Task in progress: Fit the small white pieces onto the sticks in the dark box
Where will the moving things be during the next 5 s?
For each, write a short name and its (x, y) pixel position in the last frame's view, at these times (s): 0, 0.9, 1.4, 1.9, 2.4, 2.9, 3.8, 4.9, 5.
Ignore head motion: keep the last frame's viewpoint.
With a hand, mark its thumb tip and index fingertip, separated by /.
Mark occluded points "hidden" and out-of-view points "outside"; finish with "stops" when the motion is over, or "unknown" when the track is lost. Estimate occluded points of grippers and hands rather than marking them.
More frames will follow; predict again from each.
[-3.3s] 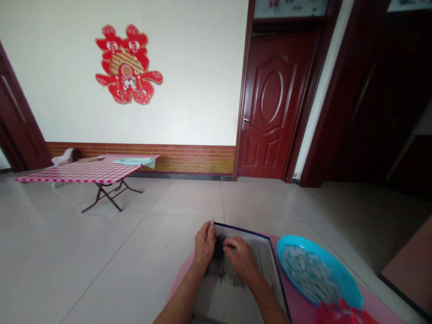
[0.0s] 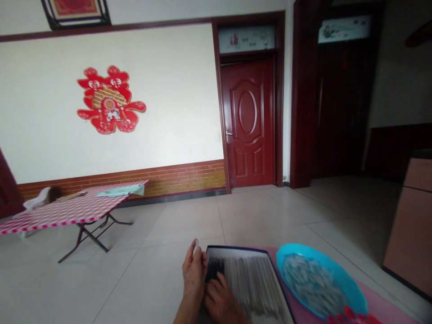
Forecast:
translucent pen barrel: (200, 248) (204, 249) (227, 257) (229, 266) (232, 260) (228, 259) (230, 258) (217, 252) (216, 252)
right hand: (202, 297)/(202, 300) (227, 259)/(223, 255) (262, 240)/(270, 236) (255, 241)/(260, 234) (242, 246)/(243, 242) (233, 249)/(231, 251) (234, 250)/(231, 252) (234, 260)/(229, 261) (232, 266)/(226, 268)

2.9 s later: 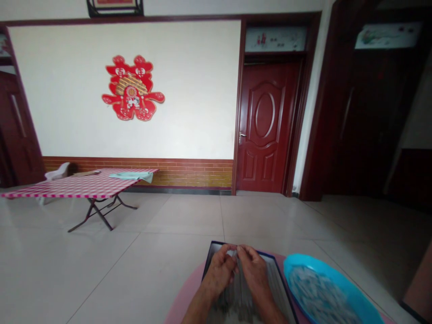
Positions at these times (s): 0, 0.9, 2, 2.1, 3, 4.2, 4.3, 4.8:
translucent pen barrel: (234, 256) (236, 255) (223, 246) (222, 246) (216, 243) (214, 242) stops
left hand: (239, 254)/(240, 250) (238, 252)/(242, 253) (228, 245)/(225, 236) (228, 245)/(226, 237) (221, 240)/(219, 238) stops
right hand: (240, 246)/(237, 248) (241, 247)/(237, 249) (239, 258)/(233, 257) (236, 264)/(229, 264) (230, 285)/(221, 287) (223, 319)/(207, 308) (222, 314)/(208, 309) (214, 315)/(208, 321)

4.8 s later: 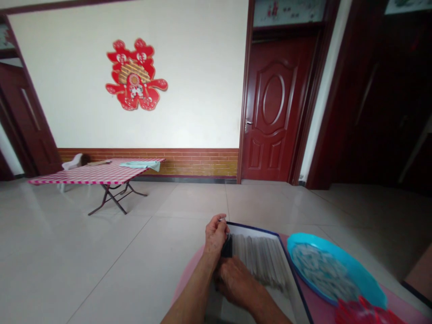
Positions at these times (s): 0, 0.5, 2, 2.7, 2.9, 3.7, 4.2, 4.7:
translucent pen barrel: (222, 219) (224, 220) (241, 232) (243, 232) stops
left hand: (227, 218)/(226, 216) (230, 219)/(228, 218) (245, 234)/(248, 234) stops
right hand: (221, 280)/(215, 284) (224, 279)/(214, 278) (246, 228)/(244, 226) (247, 227)/(245, 227) stops

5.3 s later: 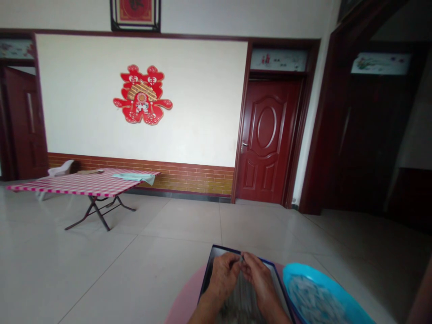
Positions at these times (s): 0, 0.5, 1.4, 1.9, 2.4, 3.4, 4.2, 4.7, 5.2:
translucent pen barrel: (240, 258) (240, 259) hidden hidden hidden (248, 271) (245, 257) stops
left hand: (239, 264)/(245, 265) (239, 264)/(246, 268) (240, 263)/(241, 260) (228, 255)/(228, 251) (229, 256)/(229, 252) (242, 271)/(246, 267) (241, 259)/(240, 256) stops
right hand: (244, 254)/(241, 254) (244, 254)/(240, 255) (241, 254)/(236, 256) outside outside (258, 264)/(254, 270) (296, 268)/(288, 265) (312, 291)/(317, 292) (288, 261)/(291, 267)

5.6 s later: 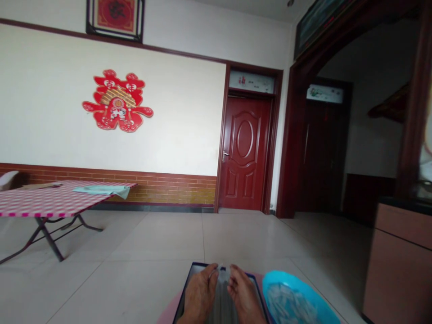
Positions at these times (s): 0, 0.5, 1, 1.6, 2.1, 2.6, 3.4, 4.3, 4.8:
translucent pen barrel: (218, 267) (223, 271) (222, 273) (222, 274) (221, 276) (221, 275) (222, 275) (227, 272) hidden
left hand: (215, 271)/(217, 266) (218, 276)/(224, 271) (219, 280)/(226, 273) (221, 277)/(226, 288) (218, 278)/(224, 286) (217, 281)/(221, 279) (217, 285)/(221, 275) (219, 284)/(222, 277) outside
right hand: (231, 267)/(230, 268) (234, 265)/(233, 262) (229, 267)/(228, 264) (229, 266)/(225, 262) (227, 268)/(223, 264) (227, 267)/(223, 264) (227, 267)/(223, 266) (246, 264)/(238, 261) (242, 264)/(237, 260)

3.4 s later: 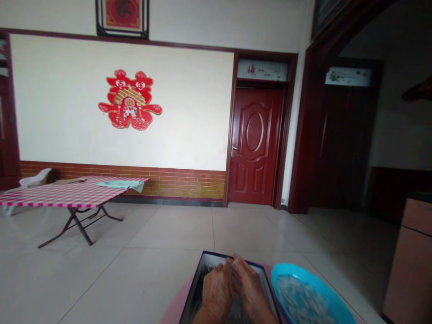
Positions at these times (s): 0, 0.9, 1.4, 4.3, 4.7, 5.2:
left hand: (227, 273)/(230, 264) (229, 272)/(232, 266) outside (227, 283)/(221, 284) (229, 286)/(220, 285) (221, 289)/(221, 291)
right hand: (236, 258)/(232, 256) (254, 256)/(247, 253) (251, 255)/(246, 252) (234, 280)/(224, 279) (235, 282)/(225, 279) (236, 273)/(229, 269)

